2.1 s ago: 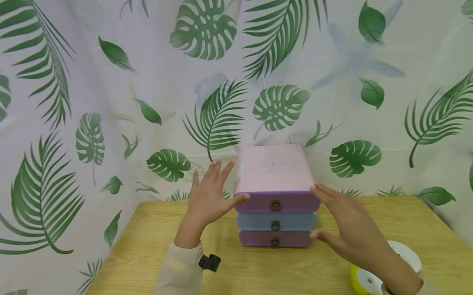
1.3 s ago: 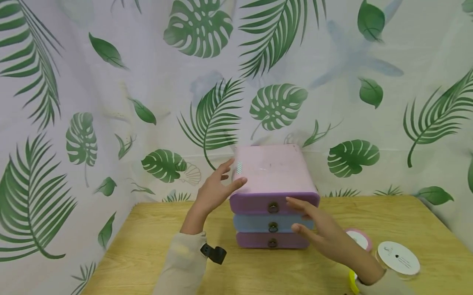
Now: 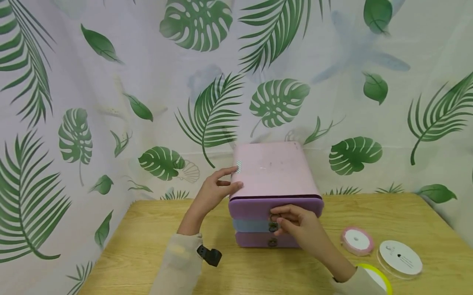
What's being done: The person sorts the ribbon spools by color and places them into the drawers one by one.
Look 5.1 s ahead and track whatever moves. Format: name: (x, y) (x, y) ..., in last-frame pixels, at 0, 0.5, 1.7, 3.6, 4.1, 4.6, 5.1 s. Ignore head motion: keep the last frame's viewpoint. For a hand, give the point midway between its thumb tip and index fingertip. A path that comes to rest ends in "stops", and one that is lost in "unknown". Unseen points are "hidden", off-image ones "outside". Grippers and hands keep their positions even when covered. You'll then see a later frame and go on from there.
upper purple drawer: (276, 208) (280, 224) (280, 230) stops
yellow ribbon spool: (375, 279) (375, 279) (375, 279) (372, 279) (384, 254) (366, 225) (319, 215)
right hand: (277, 210) (282, 234) (342, 250) (364, 262) (374, 244) (357, 220) (313, 213)

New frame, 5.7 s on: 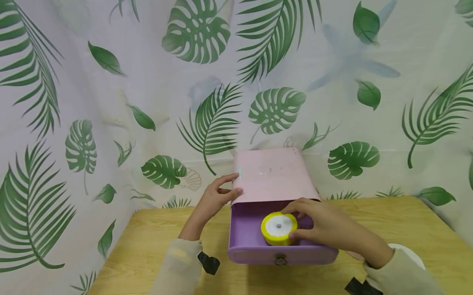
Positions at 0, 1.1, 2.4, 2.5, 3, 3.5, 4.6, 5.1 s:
upper purple drawer: (282, 235) (282, 235) (281, 231) (280, 229) (278, 214) stops
right hand: (288, 221) (314, 243) (287, 247) (286, 241) (283, 215) (285, 212) (279, 228) (273, 227)

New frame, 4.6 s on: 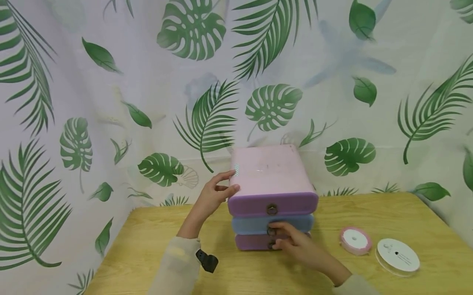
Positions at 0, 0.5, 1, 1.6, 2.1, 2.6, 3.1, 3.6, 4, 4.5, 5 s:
blue drawer: (272, 225) (272, 224) (273, 226) (274, 230) (276, 236) (276, 247) stops
right hand: (276, 225) (270, 223) (273, 225) (274, 230) (275, 239) (279, 261) (282, 271) (318, 272) (357, 246) (382, 227) (392, 235)

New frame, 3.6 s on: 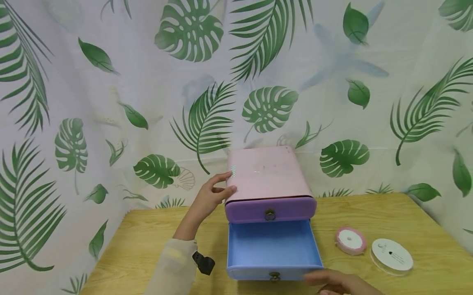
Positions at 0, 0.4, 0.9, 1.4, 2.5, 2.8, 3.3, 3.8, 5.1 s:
white ribbon spool: (392, 256) (392, 256) (392, 256) (392, 256) (388, 247) (384, 238) (379, 230) (341, 229) (275, 246)
right hand: (314, 272) (353, 246) (377, 227) (386, 235) (380, 236) (378, 229) (372, 224) (342, 224) (278, 241)

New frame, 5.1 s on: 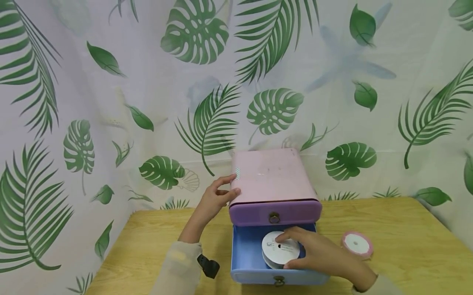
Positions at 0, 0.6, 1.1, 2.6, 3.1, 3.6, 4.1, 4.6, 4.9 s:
blue drawer: (279, 256) (279, 256) (279, 256) (278, 253) (276, 244) (275, 234) (274, 228) stops
right hand: (282, 245) (294, 243) (310, 277) (276, 269) (276, 246) (274, 230) (273, 225) (275, 226) (282, 231)

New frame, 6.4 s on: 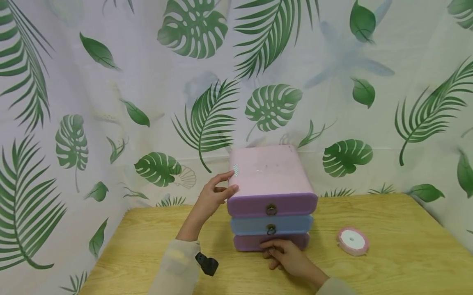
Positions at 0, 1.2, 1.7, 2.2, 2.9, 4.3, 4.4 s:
lower purple drawer: (271, 243) (275, 262) (276, 266) stops
right hand: (270, 240) (273, 274) (316, 282) (297, 281) (341, 231) stops

